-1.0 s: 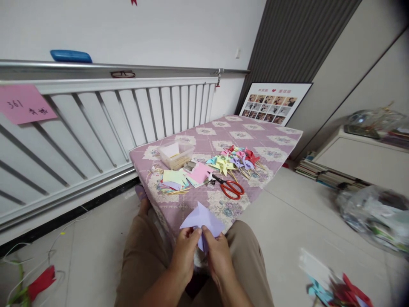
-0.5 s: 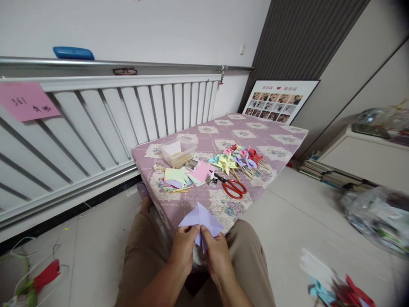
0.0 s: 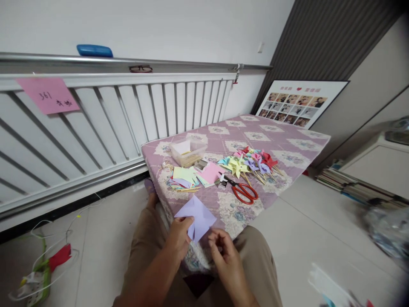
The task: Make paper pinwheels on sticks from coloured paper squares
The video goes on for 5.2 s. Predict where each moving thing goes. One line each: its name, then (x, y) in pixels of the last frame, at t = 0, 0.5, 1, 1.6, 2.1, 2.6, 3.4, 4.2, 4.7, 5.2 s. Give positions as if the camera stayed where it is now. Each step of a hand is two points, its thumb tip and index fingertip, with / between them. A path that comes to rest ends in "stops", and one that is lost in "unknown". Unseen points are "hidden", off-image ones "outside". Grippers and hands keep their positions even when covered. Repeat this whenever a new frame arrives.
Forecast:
purple paper pinwheel: (195, 218) (201, 225) (203, 226) (204, 228) (204, 237) (204, 243) (208, 234) (198, 228) stops
left hand: (198, 217)/(197, 217) (202, 224)/(200, 224) (205, 227)/(204, 231) (205, 229)/(204, 234) (199, 236)/(199, 240) (195, 245)/(196, 249) (206, 236)/(206, 234) (196, 225)/(196, 226) (193, 226)/(193, 225) (198, 231)/(199, 230)
right hand: (211, 240)/(211, 231) (205, 238)/(204, 243) (208, 233)/(210, 243) (208, 235)/(209, 245) (214, 233)/(210, 230) (200, 244)/(199, 244) (207, 233)/(204, 228) (208, 234)/(207, 231) (200, 249)/(198, 238) (202, 240)/(203, 249)

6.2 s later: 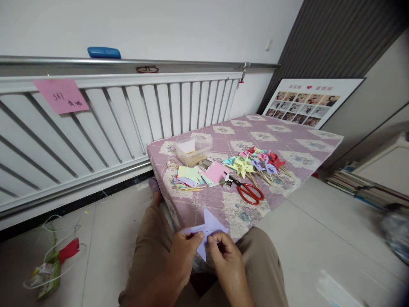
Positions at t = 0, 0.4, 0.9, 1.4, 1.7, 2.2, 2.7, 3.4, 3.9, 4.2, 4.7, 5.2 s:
purple paper pinwheel: (206, 231) (201, 228) (201, 235) (204, 245) (204, 247) (203, 245) (203, 242) (202, 238) (202, 239) (201, 239) (204, 236) (197, 214)
left hand: (206, 232)/(206, 230) (199, 228)/(201, 232) (196, 233)/(198, 235) (199, 243)/(202, 243) (201, 244)/(204, 246) (202, 241)/(204, 245) (201, 240)/(203, 244) unknown
right hand: (210, 236)/(211, 247) (215, 238)/(214, 239) (225, 238)/(221, 236) (217, 248)/(216, 252) (212, 245)/(214, 253) (210, 241)/(211, 248) (208, 239)/(209, 245) (207, 237)/(208, 208) (206, 237)/(208, 206) (207, 237)/(208, 206) (209, 231)/(211, 206) (222, 217)/(219, 214)

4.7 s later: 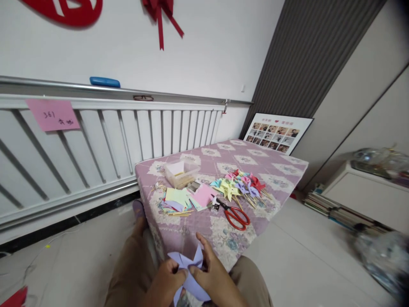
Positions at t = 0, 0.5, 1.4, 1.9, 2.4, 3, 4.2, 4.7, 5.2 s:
purple paper pinwheel: (189, 270) (182, 243) (195, 219) (196, 219) (196, 219) (196, 219) (193, 219) (198, 230) (207, 225)
right hand: (194, 264)/(197, 233) (208, 245)/(205, 242) (218, 206)/(218, 209) (213, 207)/(214, 205) (213, 207)/(214, 205) (218, 203)/(219, 207) (217, 230)/(214, 234) (226, 236)/(223, 239) (216, 227)/(214, 229)

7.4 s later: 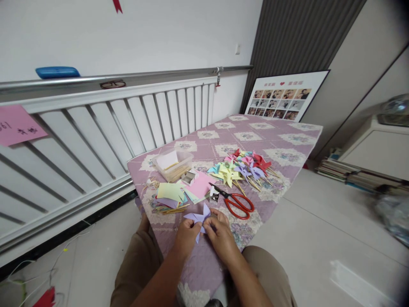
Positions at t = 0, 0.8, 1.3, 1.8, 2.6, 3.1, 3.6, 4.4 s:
right hand: (206, 225)/(205, 228) (205, 224)/(204, 229) (205, 224)/(206, 230) (205, 223)/(210, 215) (204, 224)/(205, 227) (203, 225)/(205, 228) (203, 225)/(206, 229) (205, 223)/(208, 228)

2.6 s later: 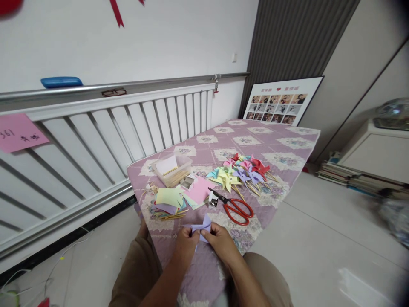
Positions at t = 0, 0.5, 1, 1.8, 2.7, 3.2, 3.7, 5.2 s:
purple paper pinwheel: (201, 229) (202, 231) (203, 231) (203, 231) (202, 232) (200, 232) (189, 244) hidden
small metal pin: hidden hidden hidden hidden hidden (199, 231) (187, 242) hidden
left hand: (199, 231)/(198, 237) (198, 233)/(201, 234) (199, 233)/(200, 235) (200, 234)/(200, 236) (200, 232)/(202, 231) (199, 229)/(198, 231) (186, 240)/(184, 240) unknown
right hand: (202, 231)/(203, 234) (200, 232)/(203, 235) (201, 232)/(204, 236) (203, 230)/(206, 235) (202, 230)/(201, 234) (211, 217)/(211, 229) (206, 223)/(206, 225) (178, 219)/(177, 219)

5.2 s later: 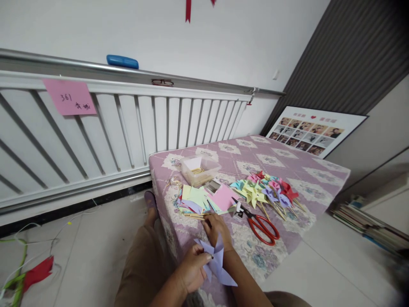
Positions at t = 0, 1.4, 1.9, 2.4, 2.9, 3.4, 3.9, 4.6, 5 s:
purple paper pinwheel: hidden hidden (207, 262) (209, 279) (211, 306) outside stops
wooden stick: (195, 216) (221, 260) (231, 277) (245, 301) outside outside outside stops
right hand: (205, 222)/(204, 221) (231, 266)/(229, 262) (232, 279)/(232, 275) (251, 290)/(238, 276) outside outside outside outside outside

